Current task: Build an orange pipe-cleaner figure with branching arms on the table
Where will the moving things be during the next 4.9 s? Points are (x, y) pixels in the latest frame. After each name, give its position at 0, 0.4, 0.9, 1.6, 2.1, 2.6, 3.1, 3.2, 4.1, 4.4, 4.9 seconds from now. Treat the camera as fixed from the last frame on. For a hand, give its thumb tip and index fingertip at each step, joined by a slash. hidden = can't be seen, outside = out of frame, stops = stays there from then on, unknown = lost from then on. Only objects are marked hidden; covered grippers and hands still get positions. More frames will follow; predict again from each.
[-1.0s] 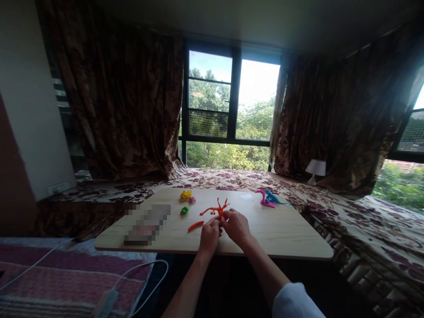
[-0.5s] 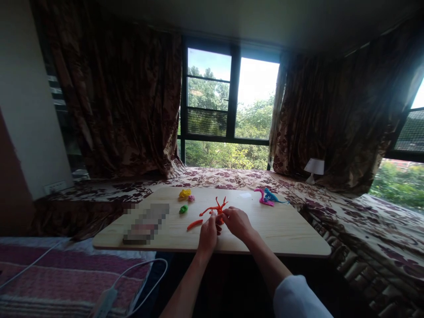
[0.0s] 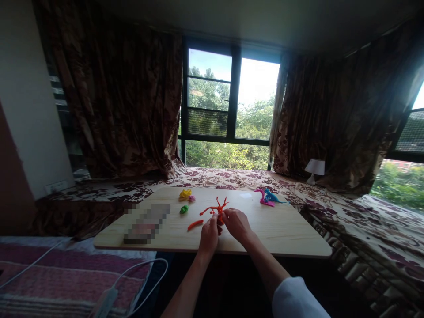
small orange piece: hidden hidden hidden (245, 224) hidden hidden hidden hidden (243, 225) (234, 228) (245, 230)
left hand: (215, 215)/(224, 219) (212, 215)/(223, 218) (215, 214)/(221, 216) (224, 213)/(223, 214) (223, 213)/(224, 216) (222, 215)/(222, 217) (231, 236)/(227, 226) (232, 235)/(225, 224) (228, 238)/(230, 231) (235, 227)/(238, 228) (234, 232)/(237, 234)
right hand: (224, 214)/(225, 221) (221, 214)/(223, 219) (229, 211)/(226, 218) (250, 222)/(244, 224) (224, 220)/(221, 219) (228, 221)/(224, 219) (242, 223)/(237, 220) (241, 223)/(237, 220) (245, 225)/(242, 226) (238, 229)/(235, 231) (246, 230)/(243, 231)

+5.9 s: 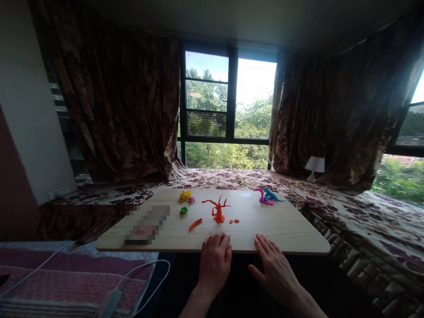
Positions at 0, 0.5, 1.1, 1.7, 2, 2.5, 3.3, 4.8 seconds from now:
right hand: (253, 263)/(253, 236) (260, 265)/(253, 237) (260, 267)/(252, 239) (262, 267)/(253, 239) (252, 255)/(245, 230) (251, 264)/(244, 236) (261, 254)/(253, 230) (260, 264)/(247, 239)

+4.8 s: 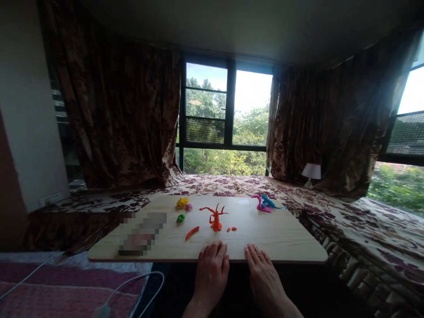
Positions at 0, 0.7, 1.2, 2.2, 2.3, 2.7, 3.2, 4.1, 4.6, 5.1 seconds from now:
left hand: (226, 257)/(230, 245) (226, 257)/(231, 244) (226, 257)/(231, 245) (217, 226)/(218, 227) (218, 225)/(219, 227) (220, 226)/(221, 229) (218, 221)/(217, 226) stops
right hand: (258, 276)/(245, 249) (254, 269)/(242, 244) (259, 278)/(245, 249) (254, 254)/(243, 252) (246, 246)/(238, 246) (224, 229)/(218, 225) (229, 226)/(219, 216) (226, 226)/(218, 222) (229, 226)/(217, 221) (238, 232)/(230, 225)

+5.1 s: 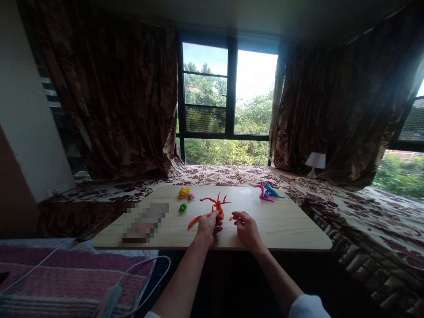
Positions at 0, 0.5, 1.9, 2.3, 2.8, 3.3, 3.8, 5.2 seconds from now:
small orange piece: hidden hidden hidden hidden (237, 217) (233, 225) (227, 228) hidden
left hand: (221, 211)/(221, 213) (220, 206)/(224, 215) (229, 228)/(225, 219) (231, 226)/(224, 215) (221, 230)/(221, 219) (232, 228)/(233, 223) (229, 226)/(231, 228) (225, 229)/(227, 234)
right hand: (240, 221)/(231, 214) (241, 224)/(232, 218) (242, 222)/(235, 217) (243, 222)/(235, 218) (240, 217)/(235, 214) (237, 221)/(233, 221) (233, 231)/(227, 229) (252, 257)/(249, 231)

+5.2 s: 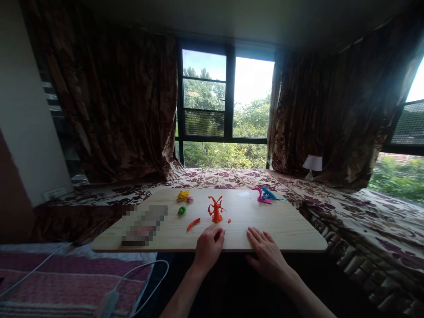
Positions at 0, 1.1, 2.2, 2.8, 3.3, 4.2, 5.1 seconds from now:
left hand: (224, 231)/(226, 235) (210, 216)/(208, 214) (214, 217)/(212, 216) (204, 225)/(206, 218) stops
right hand: (250, 258)/(247, 233) (246, 255)/(238, 231) (246, 254)/(238, 232) (254, 256)/(246, 232) (254, 257)/(245, 233) (247, 260)/(238, 235) (256, 268)/(248, 241)

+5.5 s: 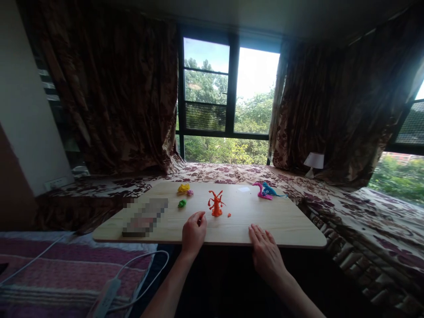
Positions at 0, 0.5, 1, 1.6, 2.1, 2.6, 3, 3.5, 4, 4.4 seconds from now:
left hand: (204, 217)/(206, 213) (203, 213)/(204, 210) (216, 214)/(218, 215) (208, 207)/(209, 210) (212, 192)/(210, 196) (213, 192)/(213, 196) (214, 192)/(214, 195) (214, 194)/(215, 198) (215, 198)/(216, 197) (213, 199)/(215, 198)
right hand: (259, 250)/(248, 228) (253, 241)/(246, 244) (221, 213)/(219, 208) (220, 212)/(215, 209) (217, 198)/(214, 195) stops

